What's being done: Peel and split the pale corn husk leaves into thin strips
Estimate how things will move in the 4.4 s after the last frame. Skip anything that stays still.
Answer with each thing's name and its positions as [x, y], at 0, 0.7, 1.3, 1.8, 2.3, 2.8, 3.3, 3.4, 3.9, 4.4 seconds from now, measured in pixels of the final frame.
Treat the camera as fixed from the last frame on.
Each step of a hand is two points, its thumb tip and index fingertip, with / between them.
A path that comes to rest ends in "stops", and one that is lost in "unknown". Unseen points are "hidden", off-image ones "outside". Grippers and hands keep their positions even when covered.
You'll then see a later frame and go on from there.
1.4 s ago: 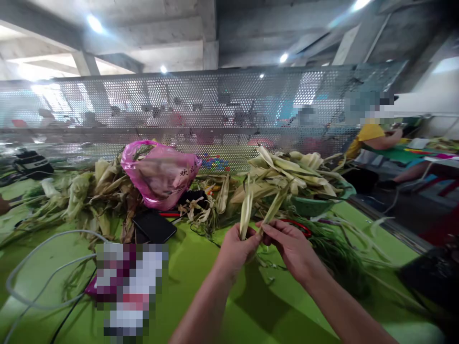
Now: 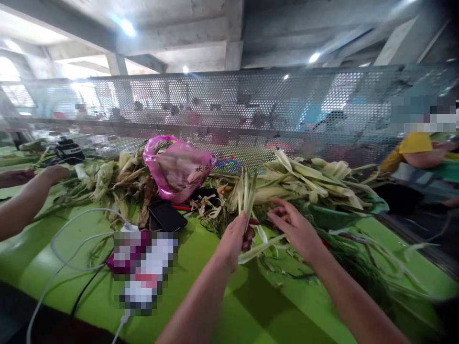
bunch of pale corn husk leaves: [246, 203] [251, 214] [231, 209] [232, 213] [234, 216] [231, 210] [262, 223] [266, 225] [272, 224] [267, 227]
left hand: [246, 212]/[258, 224] [260, 234]/[259, 226] [250, 219]/[258, 218] [242, 212]/[256, 218] [241, 210]/[255, 217] [240, 207]/[246, 214] [266, 232]/[262, 232] [268, 235]/[264, 234] [264, 228]/[263, 241] [261, 232]/[262, 244]
right hand: [268, 211]/[269, 199] [243, 227]/[241, 218] [242, 242]/[240, 238] [245, 236]/[239, 237] [247, 235]/[242, 243] [236, 246]/[239, 255] [265, 225]/[261, 216] [265, 224]/[262, 220] [267, 226]/[262, 226] [285, 214]/[285, 212]

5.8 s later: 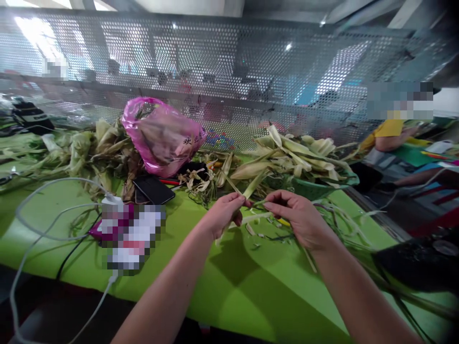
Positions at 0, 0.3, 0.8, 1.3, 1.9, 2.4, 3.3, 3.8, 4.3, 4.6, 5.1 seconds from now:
left hand: [248, 197]/[249, 206] [248, 193]/[246, 204] [246, 194]/[246, 204] [253, 201]/[250, 210] [251, 200]/[247, 209] [242, 194]/[239, 203] [248, 201]/[245, 210] [248, 198]/[244, 208] [251, 205]/[250, 214] [239, 204]/[241, 213] [249, 197]/[250, 207]
right hand: [263, 203]/[266, 202] [271, 196]/[274, 197] [280, 198]/[283, 198] [273, 198]/[271, 193] [263, 202]/[260, 205] [284, 193]/[279, 198] [253, 199]/[252, 200] [250, 202]/[247, 200] [256, 201]/[256, 203] [259, 214]/[258, 217] [258, 208]/[256, 211]

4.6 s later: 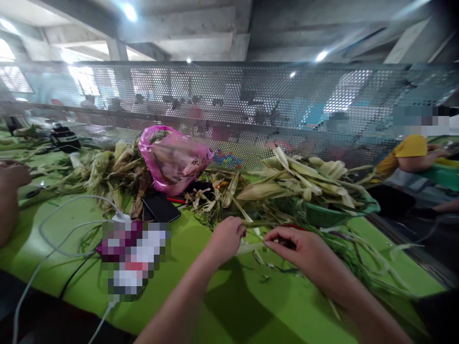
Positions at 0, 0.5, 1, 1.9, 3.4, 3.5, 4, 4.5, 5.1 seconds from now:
bunch of pale corn husk leaves: [250, 225] [256, 217] [257, 228] [252, 229] [249, 225] [251, 227] [246, 216] [250, 217] [242, 214]
left hand: [244, 228]/[246, 238] [254, 221]/[255, 232] unknown
right hand: [265, 241]/[264, 244] [264, 234]/[262, 237] [268, 230]/[266, 233] [255, 242]/[250, 245] [245, 246]/[256, 259] [251, 240]/[258, 252] [262, 232]/[264, 239] [251, 229]/[254, 241] [269, 234]/[272, 245]

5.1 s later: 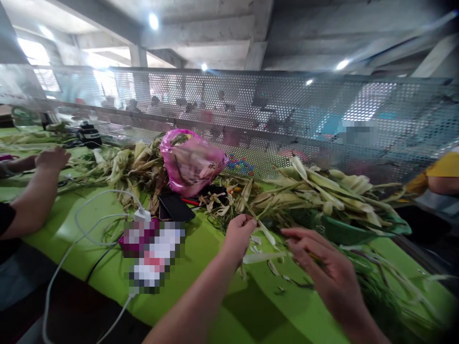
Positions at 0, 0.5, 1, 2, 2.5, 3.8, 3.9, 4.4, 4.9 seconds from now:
bunch of pale corn husk leaves: [259, 223] [261, 223] [256, 238] [253, 254] [254, 269] [255, 271] [255, 271] [257, 268] [255, 266]
left hand: [257, 223]/[259, 226] [261, 225]/[262, 228] [263, 229]/[265, 234] [267, 230]/[265, 230] [268, 238]/[265, 235] [275, 245]/[275, 250] [274, 246]/[276, 248] [274, 241]/[272, 241] [265, 243]/[268, 237]
right hand: [291, 246]/[293, 257] [265, 234]/[266, 225] [275, 231]/[265, 224] [273, 233]/[266, 229] [274, 238]/[269, 231] [285, 227]/[272, 222] [285, 228]/[274, 218] [275, 239]/[274, 241] [270, 243]/[267, 239]

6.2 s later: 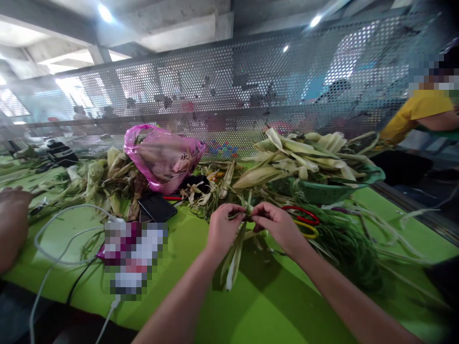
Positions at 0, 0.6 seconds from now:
left hand: [242, 215]/[245, 212] [240, 208]/[235, 213]

